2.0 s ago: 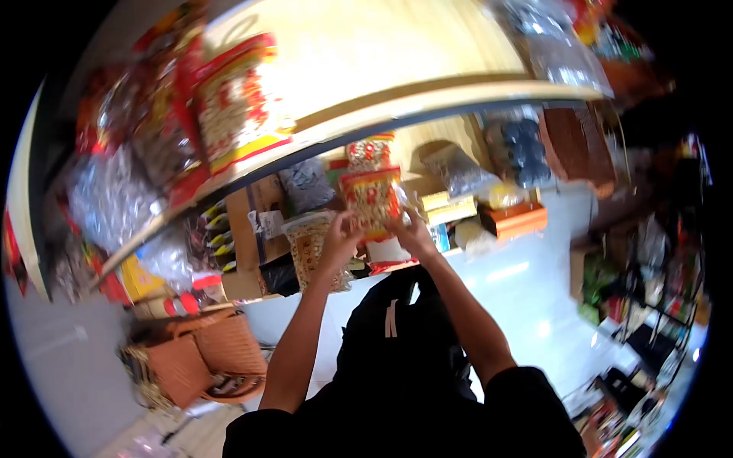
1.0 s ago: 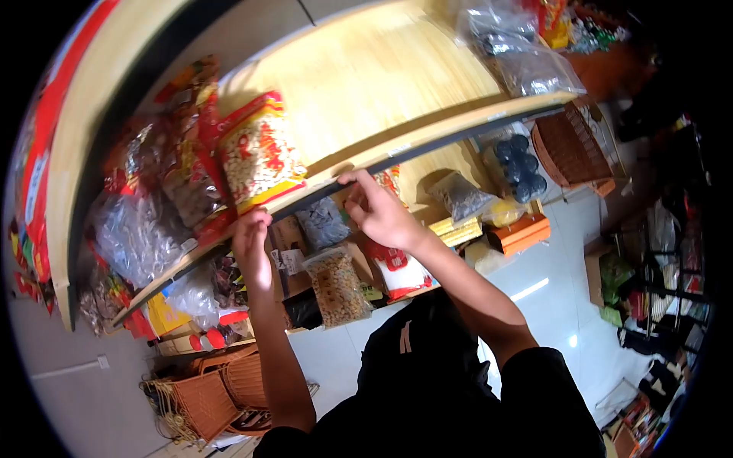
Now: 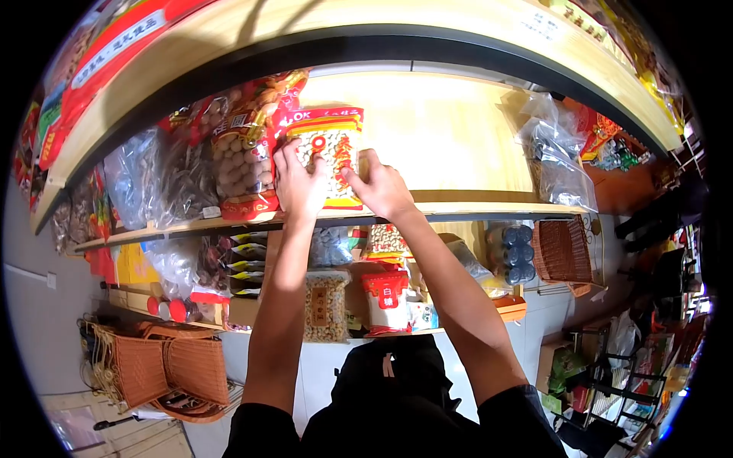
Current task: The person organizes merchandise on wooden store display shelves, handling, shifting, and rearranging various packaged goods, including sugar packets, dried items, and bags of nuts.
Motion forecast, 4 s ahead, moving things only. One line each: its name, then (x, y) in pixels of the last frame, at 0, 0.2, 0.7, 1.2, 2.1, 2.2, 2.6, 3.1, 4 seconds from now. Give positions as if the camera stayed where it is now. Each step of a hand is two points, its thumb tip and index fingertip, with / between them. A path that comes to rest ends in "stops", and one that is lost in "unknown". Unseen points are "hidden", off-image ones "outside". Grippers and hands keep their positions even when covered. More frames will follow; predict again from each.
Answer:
red and yellow bag of nuts: (326, 158) (326, 159) (326, 158) (324, 159) (326, 158) (326, 158) (325, 158) (325, 150) (390, 323)
left hand: (317, 156)/(297, 141) (312, 155)/(292, 144) (307, 158)/(286, 150) (305, 159)/(287, 151) (307, 159)/(290, 149) (307, 159)/(290, 150) (305, 159)/(290, 150) (316, 174)/(292, 144) (372, 330)/(365, 312)
right hand: (346, 172)/(365, 156) (346, 171)/(362, 166) (344, 174)/(363, 184) (343, 171)/(362, 183) (347, 174)/(362, 181) (347, 174)/(360, 181) (345, 174)/(358, 176) (355, 173)/(364, 176) (411, 327)/(409, 337)

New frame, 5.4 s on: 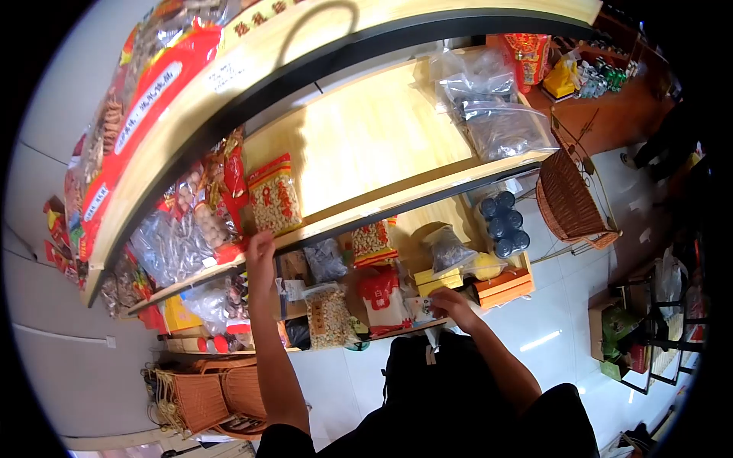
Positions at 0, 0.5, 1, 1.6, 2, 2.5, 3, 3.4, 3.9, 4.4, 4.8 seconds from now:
left hand: (273, 242)/(271, 233) (266, 213)/(253, 206) (268, 210)/(250, 200) (268, 211)/(250, 201) (268, 210)/(251, 201) (269, 210)/(253, 204) stops
right hand: (436, 300)/(429, 296) (381, 204)/(371, 206) (317, 196)/(312, 198) (323, 325)/(323, 334) (331, 401)/outside (309, 390)/outside (313, 456)/outside (347, 357)/(354, 372) (320, 185)/(312, 178) (313, 207)/(321, 206) (313, 211)/(316, 202)

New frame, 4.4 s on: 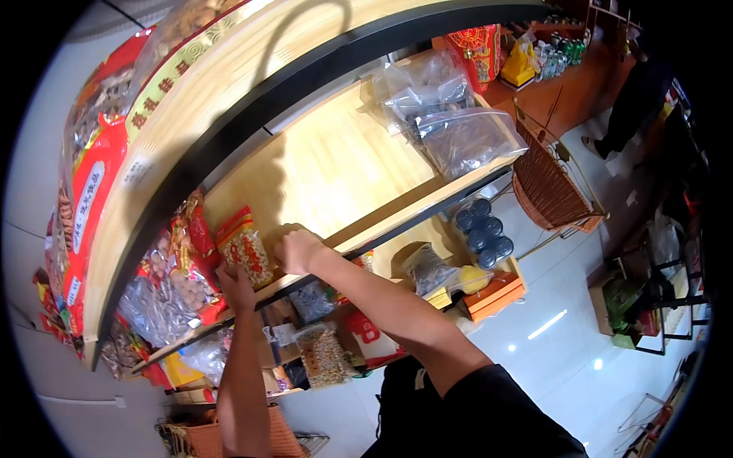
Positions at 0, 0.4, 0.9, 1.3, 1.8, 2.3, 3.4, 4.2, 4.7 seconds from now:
red and yellow bag of nuts: (243, 250) (247, 249) (250, 245) (246, 249) (243, 251) (235, 252) (225, 271) (222, 269) (271, 361)
left hand: (237, 267)/(224, 263) (238, 268)/(227, 263) (238, 269)/(226, 259) (236, 269)/(227, 263) (235, 269)/(231, 268) (234, 270)/(231, 268) (234, 273)/(228, 272) (233, 268)/(225, 260) (291, 364)/(278, 350)
right hand: (278, 260)/(288, 257) (279, 265)/(282, 254) (280, 256)/(282, 251) (284, 259)/(286, 254) (282, 264)/(290, 259) (270, 270)/(288, 265) (268, 268)/(279, 256) (266, 273)/(280, 261) (336, 362)/(340, 350)

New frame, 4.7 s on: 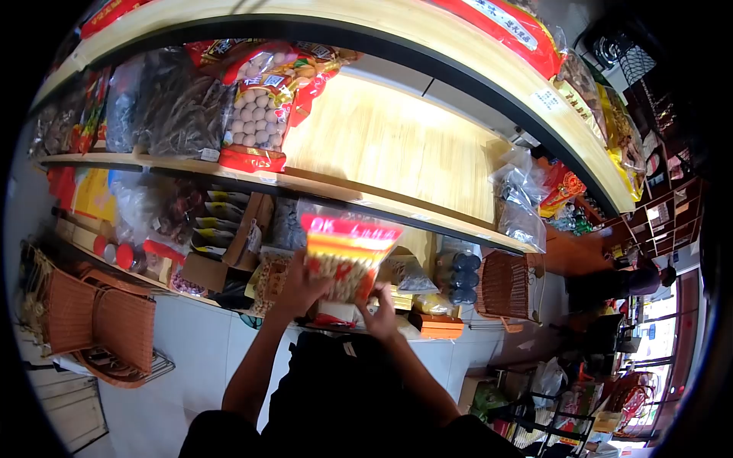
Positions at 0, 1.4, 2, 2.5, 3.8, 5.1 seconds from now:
red and yellow bag of nuts: (342, 259) (359, 239) (357, 244) (361, 237) stops
clear zip bag of dark dried goods: (521, 223) (521, 223) (521, 223) (521, 223) (501, 209) (503, 211)
left hand: (329, 275)/(319, 253) (356, 246)/(345, 220) (346, 265)/(344, 227) (367, 324)/(370, 315) (514, 204)/(506, 203) (371, 167)/(366, 168)
right hand: (354, 299)/(367, 289) (371, 265)/(376, 248) (381, 277)/(382, 266) (442, 305)/(441, 297) (534, 225)/(539, 222) (542, 237)/(548, 233)

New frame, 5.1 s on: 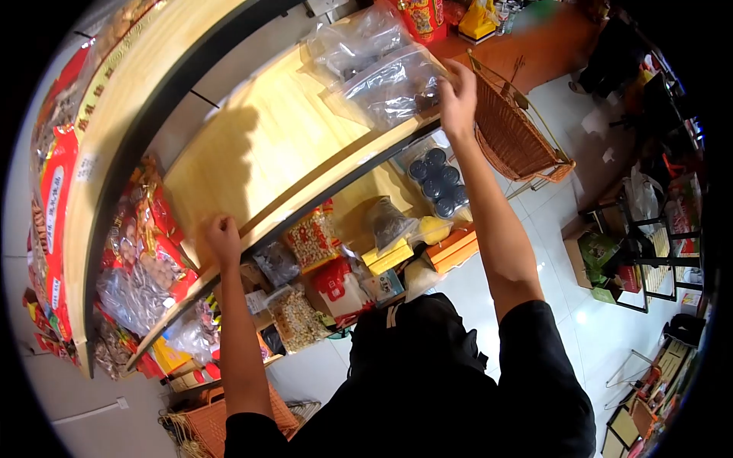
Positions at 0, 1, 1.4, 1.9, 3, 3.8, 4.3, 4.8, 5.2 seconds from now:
right hand: (440, 82)/(446, 67) (374, 280)/(372, 274) (411, 249)/(411, 238) (409, 249)/(416, 236) (407, 253)/(425, 239) (412, 248)/(424, 230) (417, 226)/(412, 232) (422, 234)/(412, 238) (421, 237)/(412, 243)

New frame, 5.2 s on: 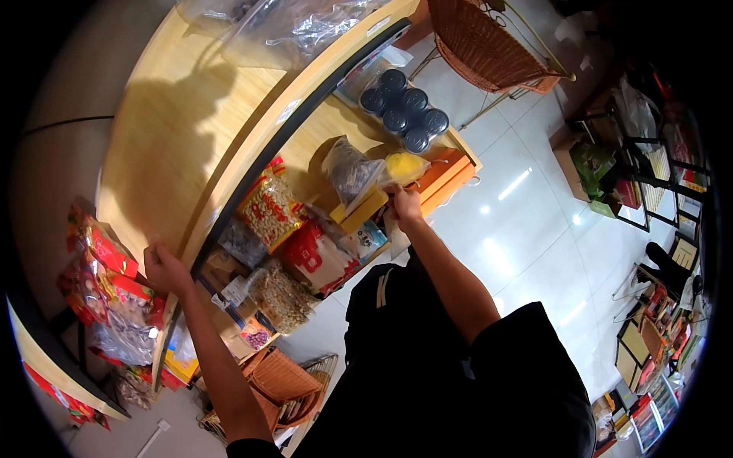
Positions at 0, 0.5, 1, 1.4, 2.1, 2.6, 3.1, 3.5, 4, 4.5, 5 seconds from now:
right hand: (393, 181)/(384, 188) (386, 180)/(386, 185) (379, 187)/(391, 178) (384, 168)/(389, 170) (400, 174)/(391, 180) (403, 176)/(394, 183) (397, 174)/(389, 182) (390, 185)/(388, 194) (359, 153)/(356, 147) (314, 105)/(312, 95) (314, 81)/(314, 80)

